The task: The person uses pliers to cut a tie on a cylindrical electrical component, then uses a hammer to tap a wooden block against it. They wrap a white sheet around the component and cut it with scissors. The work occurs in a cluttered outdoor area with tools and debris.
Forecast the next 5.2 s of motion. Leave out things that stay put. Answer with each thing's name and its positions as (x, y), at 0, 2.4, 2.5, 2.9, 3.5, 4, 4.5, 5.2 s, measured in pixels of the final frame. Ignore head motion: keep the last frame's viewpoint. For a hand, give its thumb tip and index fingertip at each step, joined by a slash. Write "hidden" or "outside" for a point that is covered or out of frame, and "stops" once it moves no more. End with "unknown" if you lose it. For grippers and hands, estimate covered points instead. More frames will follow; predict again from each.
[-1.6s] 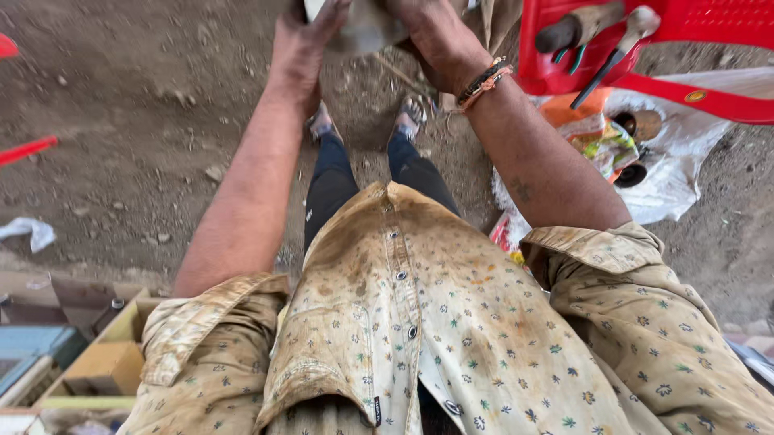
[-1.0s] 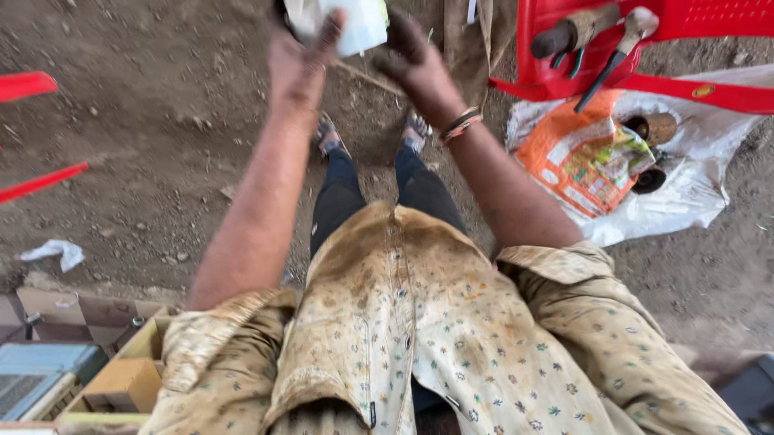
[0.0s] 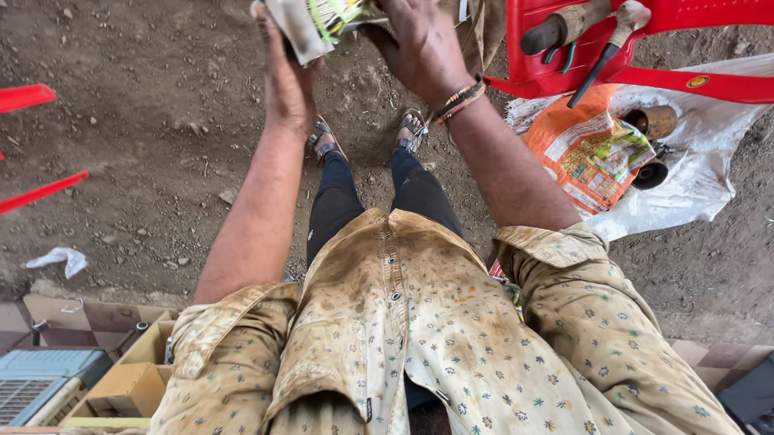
long white plastic sheet: hidden outside outside outside outside outside outside (331, 327)
right hand: (366, 28)/outside (273, 426)/(285, 423) outside (220, 404)/(229, 404) (185, 429)/(190, 428) outside outside (333, 287)/(336, 268)

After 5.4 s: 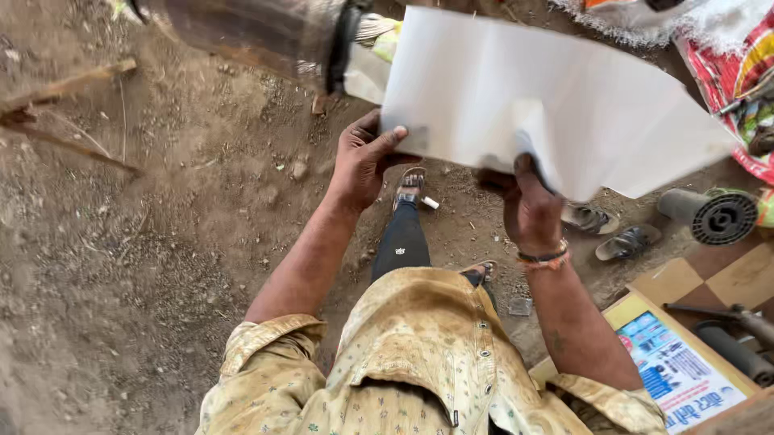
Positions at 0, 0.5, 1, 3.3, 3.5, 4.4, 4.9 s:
long white plastic sheet: (550, 106) (393, 66) (397, 73) (384, 65) (400, 78) (760, 381) outside
left hand: (398, 126)/(401, 105) (349, 114)/(345, 102) (341, 104)/(343, 105) (331, 107)/(337, 106) (337, 124)/(343, 129) (665, 265)/(689, 231) (737, 426)/outside
right hand: (519, 162)/(506, 145) (461, 144)/(454, 132) (460, 153)/(450, 144) unknown

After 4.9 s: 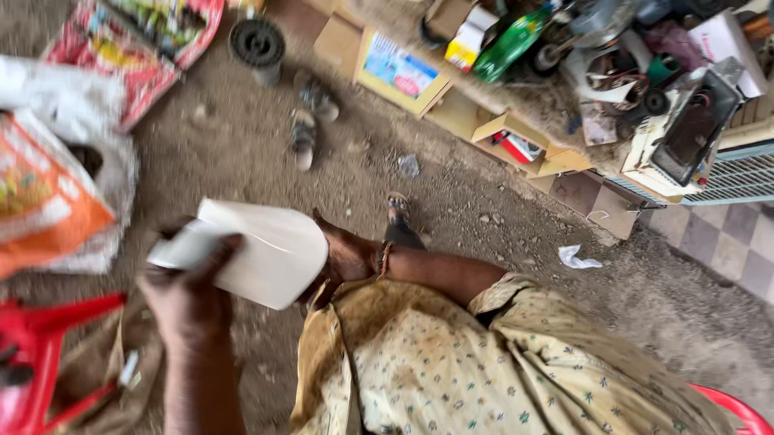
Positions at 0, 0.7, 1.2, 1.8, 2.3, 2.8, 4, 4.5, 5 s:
long white plastic sheet: (260, 251) outside (464, 43) (469, 40) (484, 20) (486, 18) (482, 26) (480, 32) (479, 25)
metal scissors with dark handles: hidden (555, 115) (555, 115) (555, 115) (541, 116) (553, 130) (472, 98) (469, 88) (468, 89)
left hand: (231, 247)/(198, 226) (453, 15)/(440, 6) (442, 27)/(428, 20) (423, 46)/(414, 43) (413, 48)/(407, 50) (411, 56)/(405, 57) (410, 64)/(402, 71) (406, 65)/(396, 69) (408, 59)/(402, 64)

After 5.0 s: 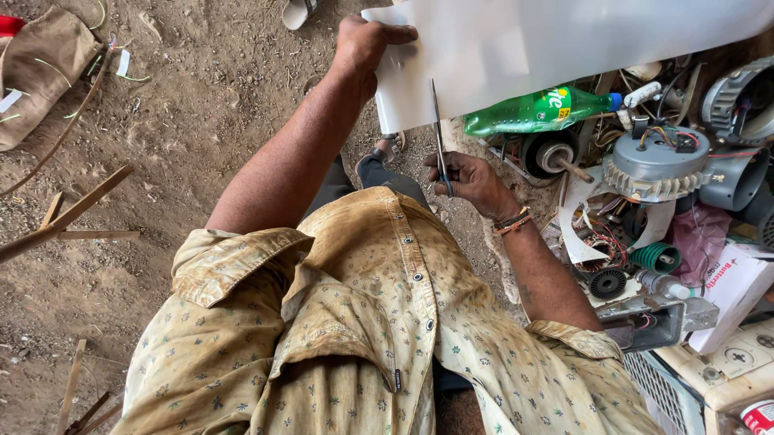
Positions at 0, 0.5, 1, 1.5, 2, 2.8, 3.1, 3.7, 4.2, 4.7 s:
long white plastic sheet: (562, 42) (589, 14) (597, 14) (598, 18) (586, 9) (642, 17) stops
metal scissors with dark handles: (439, 141) (435, 127) (434, 110) (432, 101) (429, 79) (498, 150) (539, 191) (613, 108) (547, 218) hidden
small white rectangular plastic piece: hidden hidden hidden hidden hidden (381, 49) (384, 36) (466, 142) (428, 116) (406, 142)
left hand: (409, 31)/(404, 28) (409, 26)/(401, 27) (411, 26)/(407, 30) (411, 29)/(408, 32) (410, 25)/(407, 29) outside outside (436, 143)/(438, 122) (381, 111)/(378, 106) (368, 135)/(364, 119)
right hand: (436, 191)/(427, 164) (431, 176)/(423, 150) (430, 160)/(423, 138) (429, 150)/(426, 140) (426, 131)/(419, 112) (480, 161)/(492, 138) (497, 200)/(515, 188) (526, 131)/(543, 120) (511, 216)/(541, 206) (520, 227)/(548, 193)

